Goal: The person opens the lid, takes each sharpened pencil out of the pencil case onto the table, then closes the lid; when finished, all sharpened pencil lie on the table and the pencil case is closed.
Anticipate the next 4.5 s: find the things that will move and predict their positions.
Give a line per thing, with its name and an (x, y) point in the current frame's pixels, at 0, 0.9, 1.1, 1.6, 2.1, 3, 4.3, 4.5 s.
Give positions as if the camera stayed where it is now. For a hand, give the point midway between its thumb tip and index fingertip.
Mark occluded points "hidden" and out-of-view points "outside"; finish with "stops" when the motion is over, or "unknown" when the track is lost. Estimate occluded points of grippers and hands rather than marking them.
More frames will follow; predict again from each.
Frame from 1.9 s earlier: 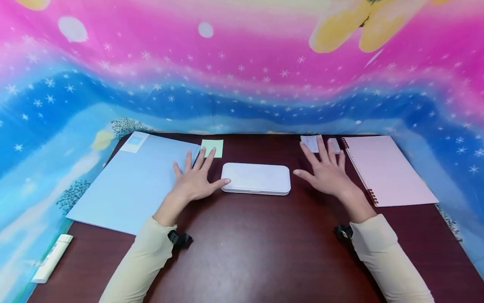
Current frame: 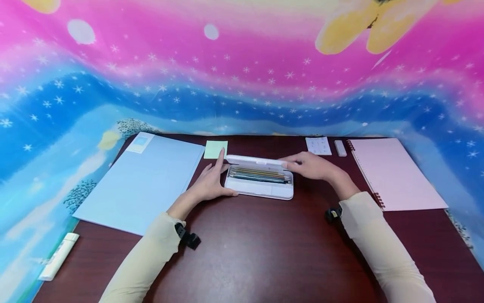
white pencil case lid: (258, 161) (261, 152) stops
teal pencil: hidden hidden hidden hidden hidden (265, 172) (324, 161) (326, 163)
right hand: (275, 164) (271, 147) (269, 149) (268, 153) (274, 168) (274, 177) (333, 165) (338, 167)

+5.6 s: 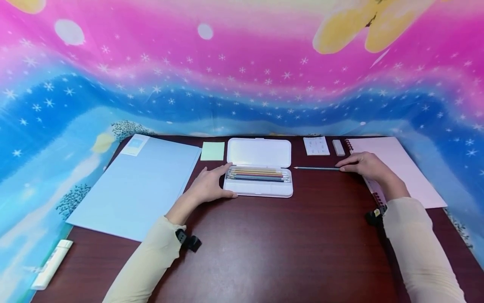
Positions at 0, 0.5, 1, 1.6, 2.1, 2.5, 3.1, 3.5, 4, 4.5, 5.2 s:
dark blue pencil: hidden (258, 179) (258, 179) (257, 179) (258, 179) (267, 174) (304, 161) (320, 165) (322, 170) stops
right hand: (334, 166) (319, 156) (276, 173) (269, 180) (270, 181) (281, 172) (317, 161) (331, 166) (333, 170) stops

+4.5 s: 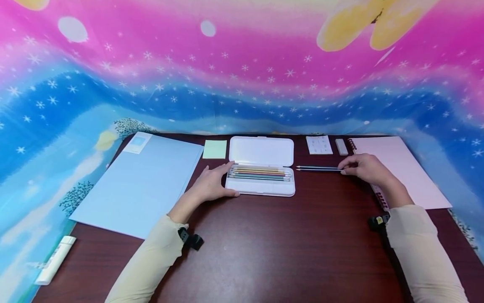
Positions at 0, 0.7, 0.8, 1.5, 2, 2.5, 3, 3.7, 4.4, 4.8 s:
teal pencil: hidden hidden hidden (260, 178) (260, 178) (260, 178) (260, 178) (261, 178) (269, 173) (295, 168)
right hand: (336, 170) (335, 170) (335, 169) (332, 168) (331, 164) (314, 157) (282, 172) (273, 180) (289, 172) (312, 169)

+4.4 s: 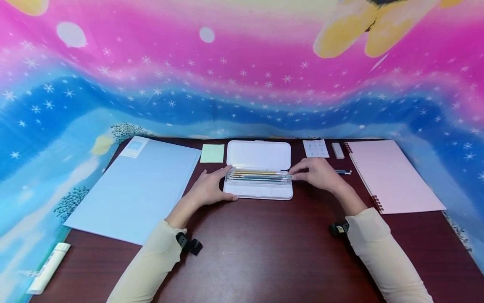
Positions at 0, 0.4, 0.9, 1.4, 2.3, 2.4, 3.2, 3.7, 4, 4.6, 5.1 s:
teal pencil: (267, 176) (292, 171) (315, 170) (322, 174) stops
right hand: (286, 176) (310, 172) (333, 173) (337, 175) (341, 174) (340, 173) (306, 161) (274, 177) (271, 182) (271, 183) (274, 177)

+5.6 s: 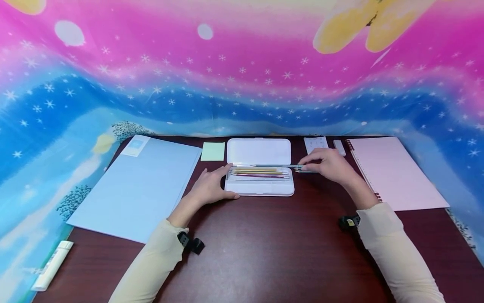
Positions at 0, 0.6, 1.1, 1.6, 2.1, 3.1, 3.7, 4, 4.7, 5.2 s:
teal pencil: (278, 166) (316, 168) (324, 173) stops
teal pencil: hidden hidden hidden hidden hidden hidden (259, 169) (259, 170) (274, 169) (311, 170)
right hand: (297, 167) (332, 170) (338, 174) (338, 175) (340, 174) (331, 153) (273, 180) (272, 180) (292, 171) (323, 171)

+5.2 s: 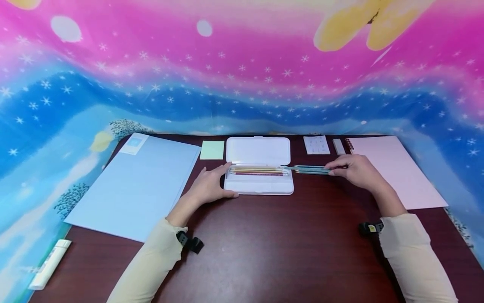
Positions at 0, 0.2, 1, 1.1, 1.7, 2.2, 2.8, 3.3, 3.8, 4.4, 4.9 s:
teal pencil: (310, 169) (320, 173) (325, 175) stops
red pencil: (258, 173) (258, 173) (258, 173) (258, 173) (258, 173) (258, 173) (258, 173) (258, 173) (257, 177) (292, 164) (322, 170)
right hand: (323, 170) (333, 173) (339, 176) (338, 176) (336, 175) (336, 175) (310, 161) (275, 170) (271, 175) (309, 164) (337, 171)

